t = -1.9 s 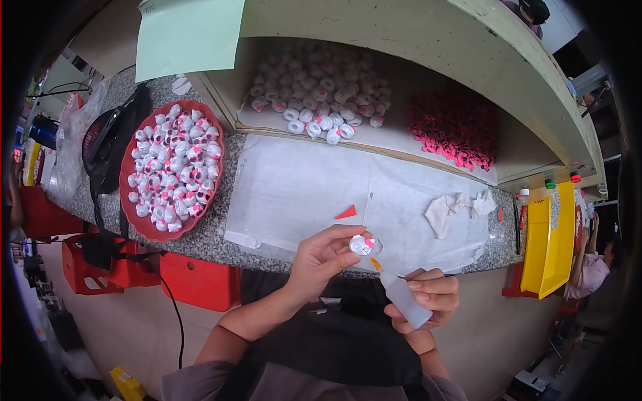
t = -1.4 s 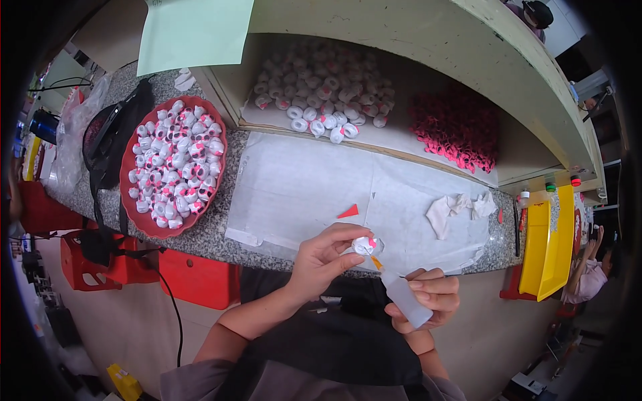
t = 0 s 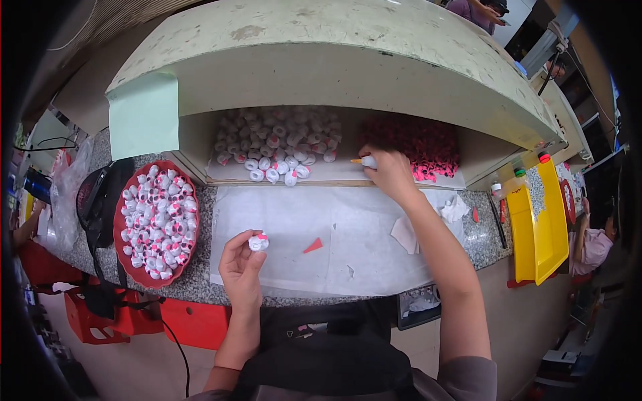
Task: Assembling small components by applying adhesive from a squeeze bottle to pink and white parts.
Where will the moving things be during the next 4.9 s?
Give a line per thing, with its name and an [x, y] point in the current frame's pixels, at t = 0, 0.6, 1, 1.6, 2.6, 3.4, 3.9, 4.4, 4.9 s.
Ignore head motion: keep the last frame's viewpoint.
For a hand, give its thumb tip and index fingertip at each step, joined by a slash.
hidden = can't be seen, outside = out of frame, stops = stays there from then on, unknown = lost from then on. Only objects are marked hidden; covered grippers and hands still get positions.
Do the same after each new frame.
translucent glue squeeze bottle with orange nozzle: [368, 161] [370, 256] [374, 276] [359, 282] [363, 280] [338, 277] [380, 274] [390, 272] [412, 266]
white toy head with pink bow: [259, 243] [328, 270] [324, 266] [322, 273] [330, 279] [228, 253] hidden hidden hidden
tiny pink toy sunglasses: hidden [338, 259] [334, 282] [326, 278] [333, 282] [231, 258] hidden hidden hidden
left hand: [266, 257]/[251, 235] [328, 283]/[324, 258] [323, 279]/[321, 260] [319, 285]/[318, 263] [324, 290]/[325, 272] [235, 270]/[229, 262] [323, 167]/[324, 160] [340, 163]/[344, 156] [327, 261]/[330, 244]
right hand: [373, 169]/[368, 160] [341, 259]/[346, 254] [345, 281]/[350, 276] [330, 284]/[335, 268] [332, 288]/[336, 273] [315, 284]/[314, 253] [360, 279]/[365, 252] [387, 282]/[392, 261] [408, 277]/[425, 261]

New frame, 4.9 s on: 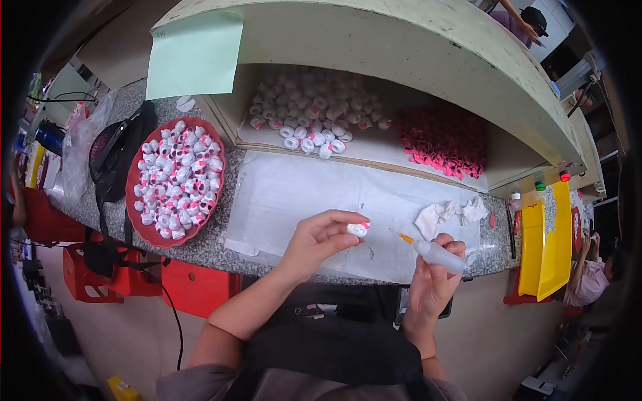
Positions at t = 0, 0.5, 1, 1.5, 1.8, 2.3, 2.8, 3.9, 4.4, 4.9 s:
translucent glue squeeze bottle with orange nozzle: [437, 255] [396, 296] [392, 299] [391, 299] [394, 298] [387, 299] [433, 207] [398, 263] [384, 260] [384, 264]
white toy head with pink bow: [358, 229] [350, 247] [347, 248] [349, 250] [350, 251] [349, 251] [315, 221] [338, 244] [342, 250] [348, 262]
left hand: [354, 238]/[359, 221] [347, 261]/[349, 233] [345, 263]/[347, 235] [348, 265]/[350, 236] [347, 266]/[351, 237] [348, 267]/[354, 243] [319, 238]/[313, 206] [338, 257]/[340, 234] [341, 264]/[345, 243] [341, 272]/[349, 253]
right hand: [433, 264]/[449, 251] [373, 309]/[412, 292] [368, 311]/[406, 297] [367, 310]/[405, 299] [371, 310]/[410, 298] [365, 311]/[402, 298] [422, 211]/[434, 198] [365, 263]/[371, 257] [353, 262]/[362, 252] [350, 271]/[354, 256]

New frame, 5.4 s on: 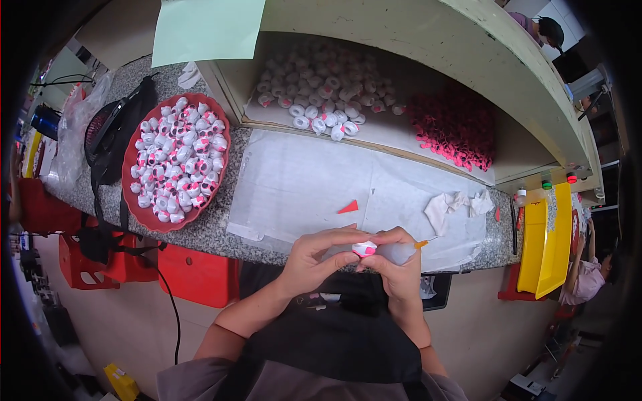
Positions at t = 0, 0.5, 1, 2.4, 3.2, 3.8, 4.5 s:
translucent glue squeeze bottle with orange nozzle: [399, 252] [398, 251] [403, 259] [454, 246] [399, 289] [404, 289] [404, 291]
white toy head with pink bow: [398, 109] [398, 109] [398, 109] [371, 213] [360, 236] [360, 238] [362, 241]
left hand: [355, 259]/[364, 238] [356, 257]/[361, 237] [359, 264]/[367, 246] [363, 223]/[370, 207] [356, 250]/[359, 223] [357, 252]/[358, 226] [359, 256]/[361, 230]
right hand: [365, 258]/[371, 243] [367, 254]/[369, 236] [368, 265]/[379, 248] [448, 255]/[458, 240] [372, 304]/[414, 289] [378, 300]/[418, 290] [380, 302]/[418, 291]

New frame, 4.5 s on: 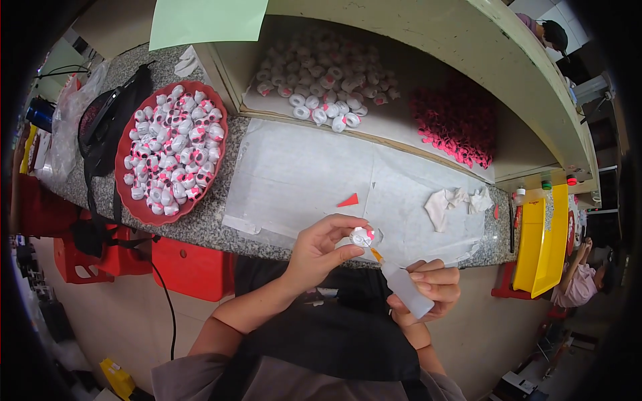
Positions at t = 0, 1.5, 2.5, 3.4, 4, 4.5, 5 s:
translucent glue squeeze bottle with orange nozzle: [406, 289] [434, 170] [403, 234] [389, 249] [389, 246] stops
white toy head with pink bow: [363, 237] [336, 203] [349, 230] [353, 237] [358, 246] [358, 240] [360, 237]
tiny pink toy sunglasses: hidden hidden [366, 224] [356, 242] [362, 251] [362, 244] [363, 240]
left hand: [359, 252]/[362, 225] [335, 218]/[329, 190] [346, 245]/[348, 218] [348, 252]/[353, 229] [350, 257]/[355, 241] [348, 251]/[353, 232] [350, 249]/[354, 229]
right hand: [382, 300]/[420, 289] [421, 173]/[425, 164] [374, 230]/[377, 228] [361, 249]/[371, 236] [356, 259]/[364, 242] [359, 252]/[364, 236] [360, 248]/[365, 233]

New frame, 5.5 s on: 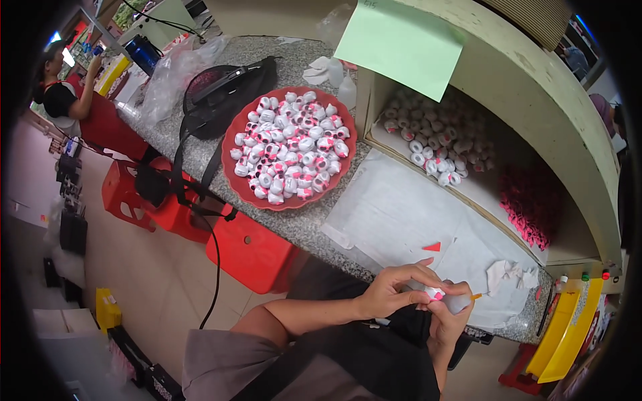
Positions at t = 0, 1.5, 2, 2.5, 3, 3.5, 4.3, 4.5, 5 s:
translucent glue squeeze bottle with orange nozzle: [457, 303] [494, 314] [460, 331] [460, 333] [458, 331] [459, 331] [474, 328] [464, 328] [462, 328]
left hand: [425, 300]/[436, 287] [436, 275]/[439, 261] [432, 285]/[440, 262] stops
right hand: [431, 302]/[444, 292] [489, 320]/[502, 309] [435, 338]/[469, 333] [432, 336]/[469, 335] [433, 333]/[467, 333] [434, 336]/[467, 333] [456, 333]/[488, 326] [441, 334]/[475, 328] [439, 332]/[472, 328]

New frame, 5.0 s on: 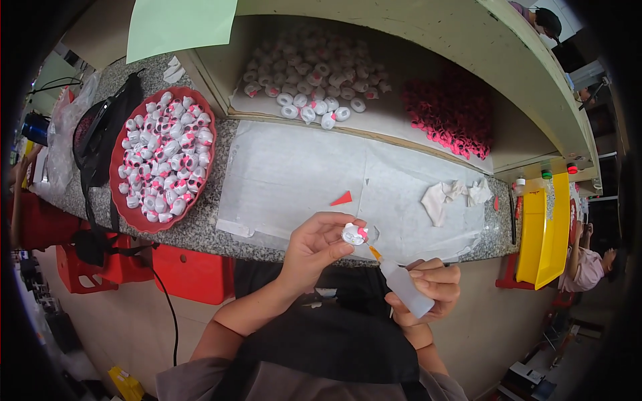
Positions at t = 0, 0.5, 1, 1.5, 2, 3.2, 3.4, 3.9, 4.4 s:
translucent glue squeeze bottle with orange nozzle: [405, 288] [404, 287] [403, 287] [397, 286] [400, 286] [407, 152] [412, 162] [396, 233] [407, 241]
white toy head with pink bow: [355, 233] [354, 233] [356, 235] [355, 234] [355, 235] [299, 200] [304, 201] [348, 217] [343, 222]
tiny pink toy sunglasses: hidden hidden hidden hidden hidden hidden hidden [368, 222] [367, 241]
right hand: [378, 300]/[418, 284] [376, 298]/[417, 286] [376, 299]/[418, 283] [370, 299]/[411, 283] [374, 296]/[414, 281] [417, 154]/[414, 146] [418, 163]/[420, 153] [369, 229]/[370, 225] [373, 241]/[379, 236]

